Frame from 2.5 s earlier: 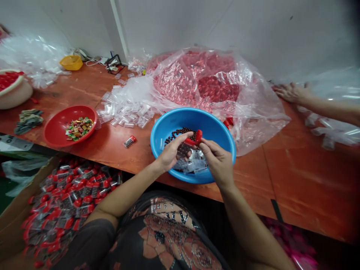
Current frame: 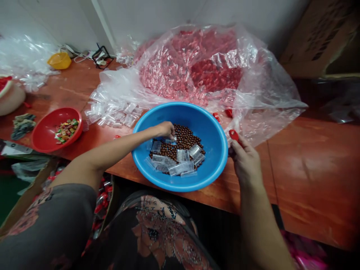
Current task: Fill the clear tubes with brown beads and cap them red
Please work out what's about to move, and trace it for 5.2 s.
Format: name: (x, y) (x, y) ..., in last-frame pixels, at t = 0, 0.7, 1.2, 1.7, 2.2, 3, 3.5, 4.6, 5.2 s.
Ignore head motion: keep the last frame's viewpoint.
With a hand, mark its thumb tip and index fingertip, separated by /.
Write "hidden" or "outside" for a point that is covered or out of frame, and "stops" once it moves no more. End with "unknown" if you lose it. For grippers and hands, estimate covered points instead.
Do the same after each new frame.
red-capped tube of beads: (117, 137) (117, 137) (117, 137) (117, 137) (117, 137) (117, 137) (117, 137) (111, 156) hidden
clear plastic tubes: (171, 140) (190, 141) (181, 141) (167, 150) (164, 155) (166, 161) (163, 165) hidden hidden
red caps: (234, 136) (250, 153) (218, 141) (177, 145) (172, 151) (168, 151) (166, 154) hidden hidden
left hand: (172, 140)/(174, 137) (197, 143)/(198, 138) (179, 147)/(184, 136) (167, 158)/(175, 144) (167, 162)/(174, 149) (158, 141)/(173, 140) (161, 141)/(178, 144) (113, 155)/(113, 154) (103, 148)/(108, 141)
right hand: (232, 140)/(231, 133) (247, 158)/(240, 151) (213, 149)/(216, 137) (179, 151)/(175, 139) (171, 160)/(169, 144) (166, 165)/(173, 148) (157, 172)/(161, 149) (229, 130)/(235, 122) unknown

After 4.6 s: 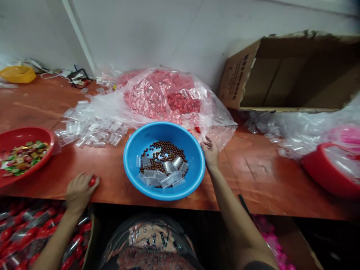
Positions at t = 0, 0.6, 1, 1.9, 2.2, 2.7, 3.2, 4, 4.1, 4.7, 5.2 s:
clear plastic tubes: hidden hidden (149, 160) (178, 152) (185, 153) (176, 156) (161, 166) (162, 178) (163, 181) (162, 182) (160, 180)
red caps: hidden hidden (200, 134) (216, 165) (214, 162) (196, 159) (171, 158) (167, 167) (166, 168) (163, 167) (162, 168)
left hand: (96, 180)/(95, 179) (92, 171)/(98, 162) (149, 164)/(151, 163) (175, 156)/(177, 153) (180, 157)/(180, 152) (175, 163)/(178, 156) (161, 171)/(164, 160) (160, 157)/(168, 162) (162, 157)/(170, 160) (159, 158)/(166, 155) (157, 156)/(166, 155)

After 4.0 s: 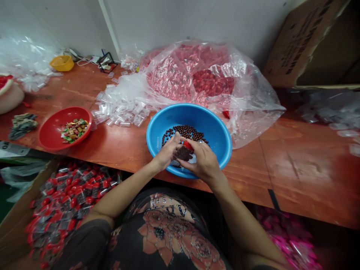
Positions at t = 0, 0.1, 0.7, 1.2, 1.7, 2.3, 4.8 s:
clear plastic tubes: (183, 153) (185, 155) (183, 155) (182, 154) (182, 155) (182, 156) (129, 137)
left hand: (183, 135)/(189, 142) (184, 135)/(191, 140) (181, 136)/(187, 136) (179, 133)/(187, 136) (180, 137)/(186, 137) (183, 133)/(196, 152) (185, 138)/(184, 136)
right hand: (180, 158)/(186, 139) (179, 160)/(182, 140) (187, 151)/(180, 140) (180, 155)/(181, 139) (179, 162)/(183, 142) (175, 168)/(184, 139) (226, 118)/(225, 119)

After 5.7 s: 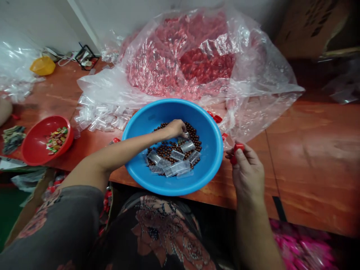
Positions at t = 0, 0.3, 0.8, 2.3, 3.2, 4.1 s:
clear plastic tubes: (184, 136) (187, 137) (190, 136) (162, 157) (158, 162) (162, 168)
red caps: (237, 153) (234, 151) (242, 148) (168, 146) (146, 160) (152, 161)
left hand: (187, 138)/(186, 135) (190, 141)/(192, 137) (185, 142)/(191, 134) (152, 172)/(161, 152) (154, 178)/(161, 163) (142, 162)/(162, 151)
right hand: (237, 149)/(238, 143) (232, 152)/(237, 145) (241, 152)/(252, 146) (174, 154)/(172, 142) (159, 178)/(148, 168) (154, 180)/(163, 157)

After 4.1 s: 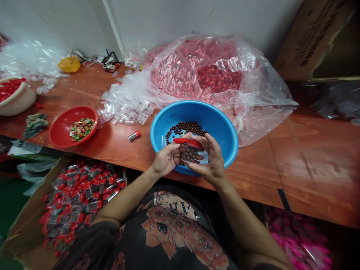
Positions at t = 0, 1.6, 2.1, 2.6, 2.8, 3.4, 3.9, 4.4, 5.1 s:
clear plastic tubes: (190, 153) (174, 160) (154, 149) (137, 139) stops
red caps: (188, 142) (176, 147) hidden hidden hidden hidden hidden hidden hidden
clear plastic tubes: hidden hidden (193, 138) (192, 139) (173, 135) (195, 136) (204, 136) (208, 133) (190, 142)
red caps: hidden hidden (231, 121) (229, 117) (242, 117) (259, 137) (260, 145) (250, 139) (197, 135)
left hand: (182, 140)/(194, 136) (171, 139)/(174, 136) (148, 122)/(147, 121) (191, 141)/(195, 137) (176, 136)/(178, 132) (199, 138)/(199, 135) (208, 139)/(206, 133) (209, 137)/(212, 128) (194, 145)/(197, 137)
right hand: (185, 160)/(204, 134) (175, 163)/(179, 138) (237, 122)/(233, 120) (228, 120)/(228, 119) (239, 121)/(245, 117) (256, 137)/(267, 131) (255, 143)/(263, 144) (250, 143)/(253, 134) (195, 146)/(194, 132)

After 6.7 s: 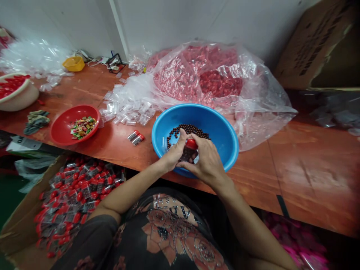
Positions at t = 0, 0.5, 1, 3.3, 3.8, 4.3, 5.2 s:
clear plastic tubes: (189, 153) (187, 159) (182, 155) hidden hidden hidden hidden
red caps: (191, 143) (187, 151) (183, 146) hidden hidden hidden hidden
clear plastic tubes: hidden hidden hidden (180, 138) (179, 137) (201, 146) (204, 138)
left hand: (185, 129)/(202, 139) (187, 139)/(195, 137) (179, 136)/(189, 138) (179, 141)/(183, 140) (183, 135)/(178, 133) (202, 146)/(200, 142) (204, 146)/(204, 138)
right hand: (179, 161)/(190, 133) (178, 162)/(183, 144) (175, 160)/(181, 140) unknown

